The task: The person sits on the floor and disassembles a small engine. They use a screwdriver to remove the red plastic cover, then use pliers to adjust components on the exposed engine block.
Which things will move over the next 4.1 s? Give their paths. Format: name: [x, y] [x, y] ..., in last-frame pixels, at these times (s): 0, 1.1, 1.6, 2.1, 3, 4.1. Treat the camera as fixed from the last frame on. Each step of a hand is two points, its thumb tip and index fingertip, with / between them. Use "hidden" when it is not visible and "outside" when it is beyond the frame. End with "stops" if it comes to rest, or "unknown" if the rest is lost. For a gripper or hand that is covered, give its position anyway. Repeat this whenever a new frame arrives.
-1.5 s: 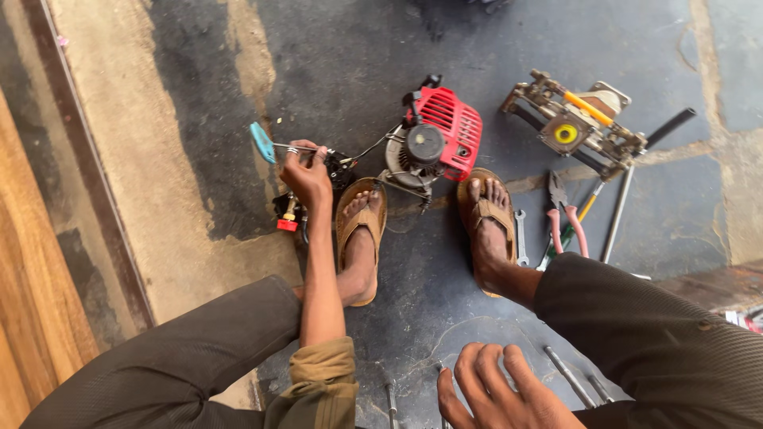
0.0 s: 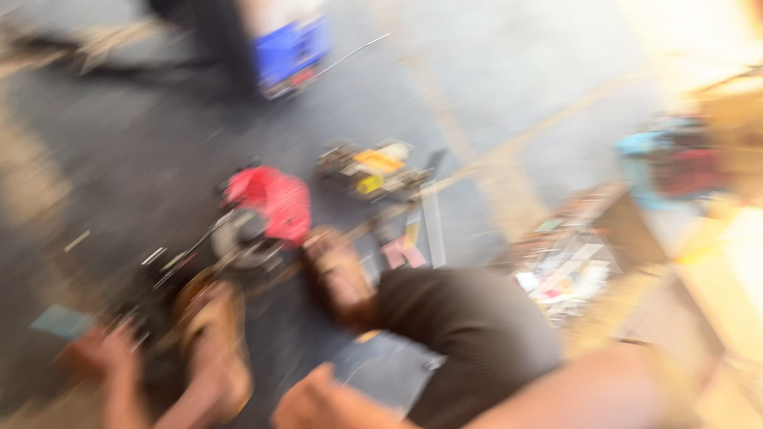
teal T-handle screwdriver: [66, 324] hidden [165, 219] [348, 281] [332, 274] [335, 272]
right hand: [399, 352]/[383, 313] [364, 317]/[367, 280] [348, 359]/[360, 310] [352, 324]/[329, 292] [353, 304]/[338, 290] [359, 293]/[343, 278]

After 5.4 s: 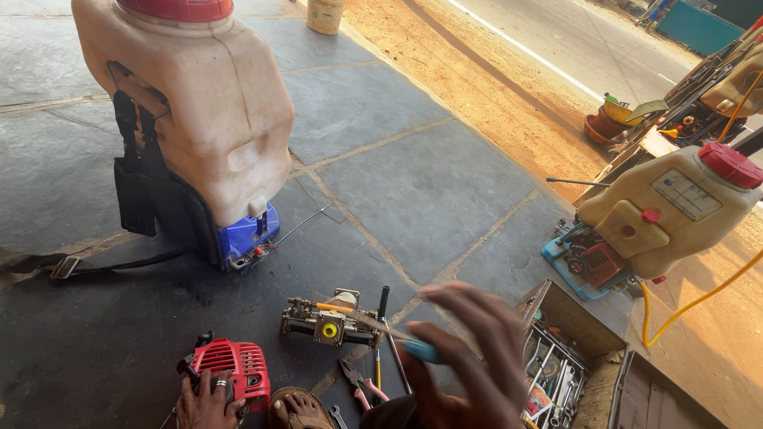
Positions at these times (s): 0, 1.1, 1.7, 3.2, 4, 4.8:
teal T-handle screwdriver: [409, 344] [383, 393] [369, 405] [379, 338] hidden hidden
small metal engine block: [209, 394] [209, 394] [213, 400] [228, 394] [201, 396] [190, 348]
red plastic engine cover: [236, 365] [236, 365] [243, 367] [263, 368] [226, 367] [214, 327]
left hand: [243, 400]/[227, 374] [238, 385]/[203, 363] [247, 372]/[207, 368] [259, 377]/[230, 368] [233, 395]/[210, 396] [216, 409]/[216, 398]
right hand: [413, 363]/[425, 344] [365, 389]/[375, 373] [369, 392]/[359, 376] [376, 358]/[364, 354] [268, 394]/[269, 370] [272, 394]/[269, 333]

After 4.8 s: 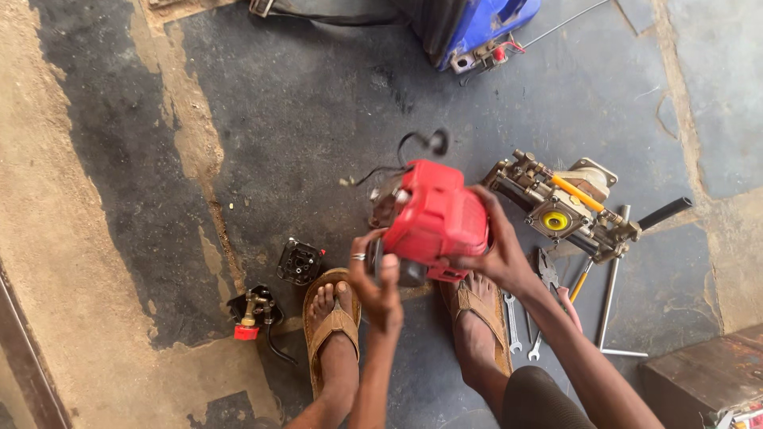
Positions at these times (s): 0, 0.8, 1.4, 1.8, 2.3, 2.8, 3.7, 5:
small metal engine block: [399, 236] [408, 247] [432, 239] [441, 219] [445, 203] [447, 193] [451, 195] [461, 192]
red plastic engine cover: [439, 219] [424, 279] [455, 285] [459, 260] [450, 246] [450, 239] [452, 235] [466, 236]
left hand: [391, 260]/[391, 241] [418, 252]/[387, 239] [442, 260]/[412, 249] [434, 227]/[417, 226] [408, 192]/[418, 200] [423, 165]/[433, 184] [440, 146]/[461, 162] [473, 156]/[469, 128]
right hand: [447, 266]/[467, 192] [475, 258]/[451, 238] [483, 229]/[483, 234] [489, 203]/[488, 205] [444, 283]/[436, 214] [443, 270]/[438, 204] [442, 265]/[452, 197] [457, 199]/[471, 209]

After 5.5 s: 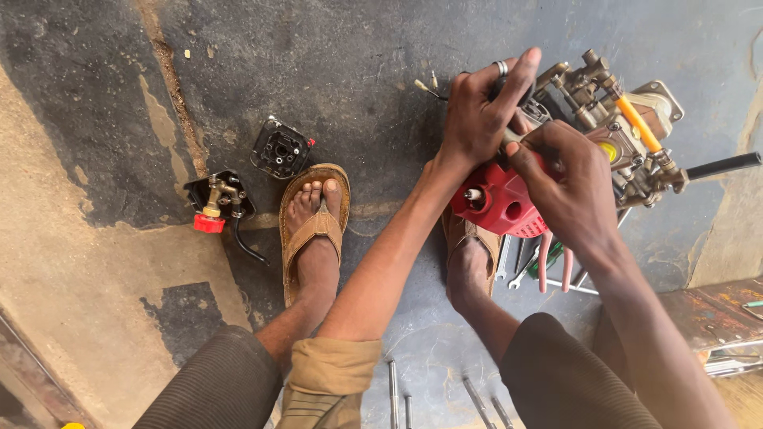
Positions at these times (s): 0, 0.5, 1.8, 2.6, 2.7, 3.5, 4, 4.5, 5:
small metal engine block: [522, 129] [472, 161] [474, 163] [472, 162] [483, 159] [499, 150] [494, 152] [481, 133] [483, 126]
red plastic engine cover: [503, 199] [487, 203] [487, 200] [492, 198] [499, 200] [512, 190] [506, 194] [506, 184] [513, 173]
left hand: [531, 60]/[533, 91] [568, 126]/[540, 113] [541, 130]/[533, 113] [541, 126]/[531, 114] [541, 130]/[532, 116] [541, 127]/[531, 112] [542, 127]/[532, 109] [454, 227]/[427, 171] [460, 200]/[455, 193]
right hand: [509, 151]/[520, 154] [489, 223]/[493, 163] [494, 209]/[498, 172] [503, 205]/[498, 162] [527, 168]/[510, 135] [556, 209]/[551, 132] [556, 128]/[522, 138] [557, 133]/[522, 137] [568, 123]/[522, 139]

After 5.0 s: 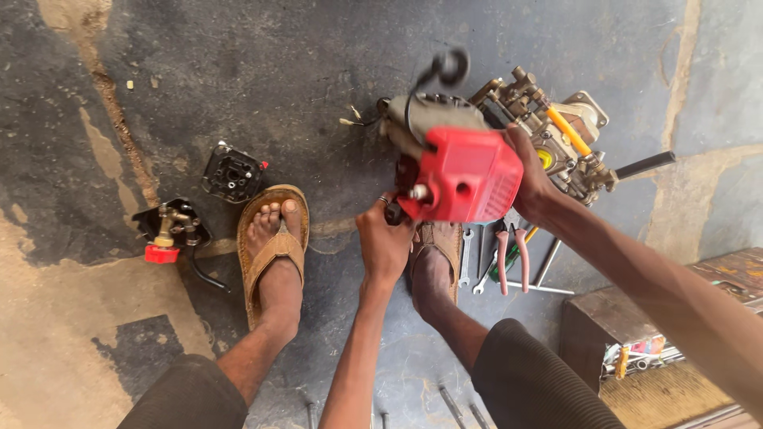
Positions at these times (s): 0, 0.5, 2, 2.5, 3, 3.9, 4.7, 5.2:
small metal engine block: [434, 133] [443, 82] [438, 99] [425, 139] [435, 160] [439, 159] [434, 173] [444, 178]
red plastic engine cover: [465, 176] [499, 86] [499, 105] [474, 164] [465, 200] [454, 203] [482, 217] [610, 236]
left hand: [415, 204]/[412, 198] [450, 141]/[417, 132] [454, 164]/[424, 143] [433, 209]/[405, 175] [428, 223]/[408, 185] [433, 230]/[412, 191] [431, 219]/[411, 189] [437, 225]/[409, 192]
right hand: [511, 127]/[474, 144] [542, 127]/[492, 136] [494, 184]/[496, 169] [462, 221]/[485, 189] [455, 245]/[520, 180] [437, 240]/[471, 154] [485, 283]/[527, 158] [423, 228]/[409, 231]

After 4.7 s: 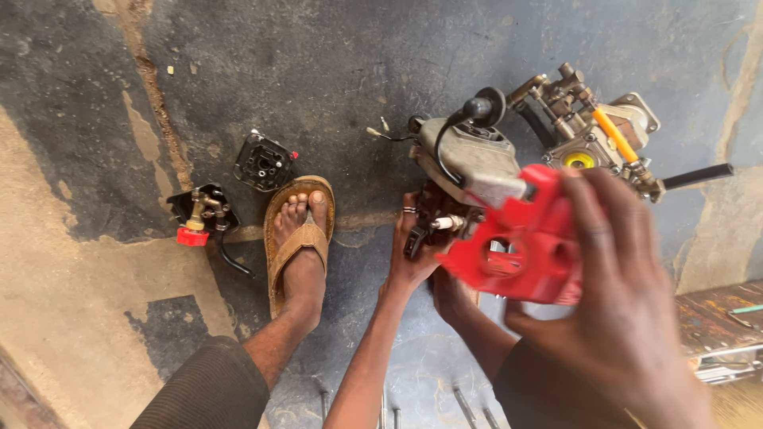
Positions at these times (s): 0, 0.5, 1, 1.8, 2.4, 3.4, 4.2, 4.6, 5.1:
small metal engine block: [463, 176] [472, 181] [472, 186] [477, 186] [472, 204] [464, 162] [459, 156] [464, 156] [466, 154]
red plastic engine cover: [525, 238] [652, 251] [360, 150] [252, 63] stops
left hand: [457, 224]/[437, 192] [463, 230]/[435, 195] [454, 233]/[443, 209] [464, 239]/[438, 211] [466, 250]/[436, 208] [452, 211]/[421, 177] [449, 207]/[417, 175] [454, 206]/[421, 175] [459, 205]/[424, 174]
right hand: [518, 301]/[577, 173] [447, 232]/[432, 234] [368, 206]/[429, 91] [332, 141]/[326, 134] [515, 227]/[530, 179] [487, 202]/[489, 167] [482, 188]/[484, 150] [495, 183]/[501, 163] [505, 168]/[513, 158]

